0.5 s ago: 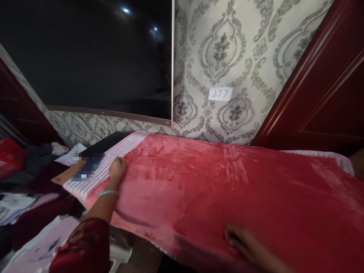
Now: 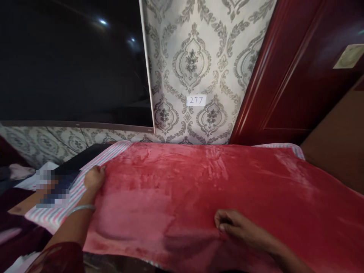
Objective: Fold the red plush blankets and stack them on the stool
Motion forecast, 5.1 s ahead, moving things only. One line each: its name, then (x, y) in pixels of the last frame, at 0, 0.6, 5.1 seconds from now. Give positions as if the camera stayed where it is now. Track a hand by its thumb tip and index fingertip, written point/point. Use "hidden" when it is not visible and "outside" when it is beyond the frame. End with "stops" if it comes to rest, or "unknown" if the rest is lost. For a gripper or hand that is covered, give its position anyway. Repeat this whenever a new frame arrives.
red plush blanket: (219, 201) (218, 202) (231, 203)
left hand: (104, 167)/(102, 172) (100, 176)/(99, 183) (206, 241)/(216, 228)
right hand: (219, 227)/(223, 231) (227, 251)/(226, 251) (313, 223)/(308, 209)

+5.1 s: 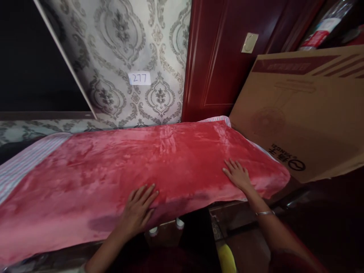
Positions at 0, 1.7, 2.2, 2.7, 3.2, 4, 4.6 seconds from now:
red plush blanket: (165, 167) (165, 167) (165, 167) (165, 167) (160, 171) (158, 171) (152, 172)
left hand: (149, 205)/(158, 192) (133, 194)/(134, 178) (73, 190)/(70, 180) (40, 184)/(37, 175) (41, 183)/(27, 181) (40, 186)/(44, 180) (19, 179)/(23, 179)

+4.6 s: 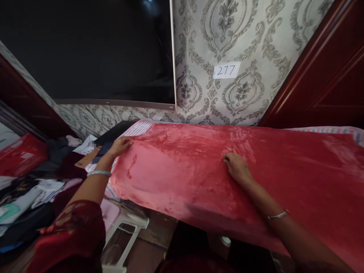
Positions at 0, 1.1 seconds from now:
red plush blanket: (242, 176) (259, 187)
left hand: (134, 143)/(134, 143) (126, 147)/(123, 141)
right hand: (224, 160)/(222, 162) (238, 159)/(233, 160)

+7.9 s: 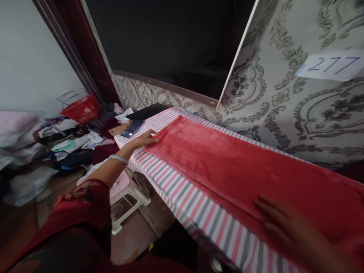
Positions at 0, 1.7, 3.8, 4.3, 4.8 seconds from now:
red plush blanket: (267, 180) (272, 187) (253, 177) (251, 186) (228, 178)
right hand: (262, 219)/(253, 203) (300, 224)/(288, 219) (304, 241)/(293, 224) (279, 254)/(270, 238) (265, 243)/(255, 230)

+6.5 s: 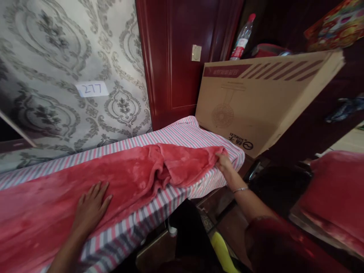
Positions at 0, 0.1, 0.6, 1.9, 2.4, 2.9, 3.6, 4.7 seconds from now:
red plush blanket: (102, 184) (103, 184) (100, 186) (123, 176) (126, 173) (132, 168) (139, 164) (128, 170)

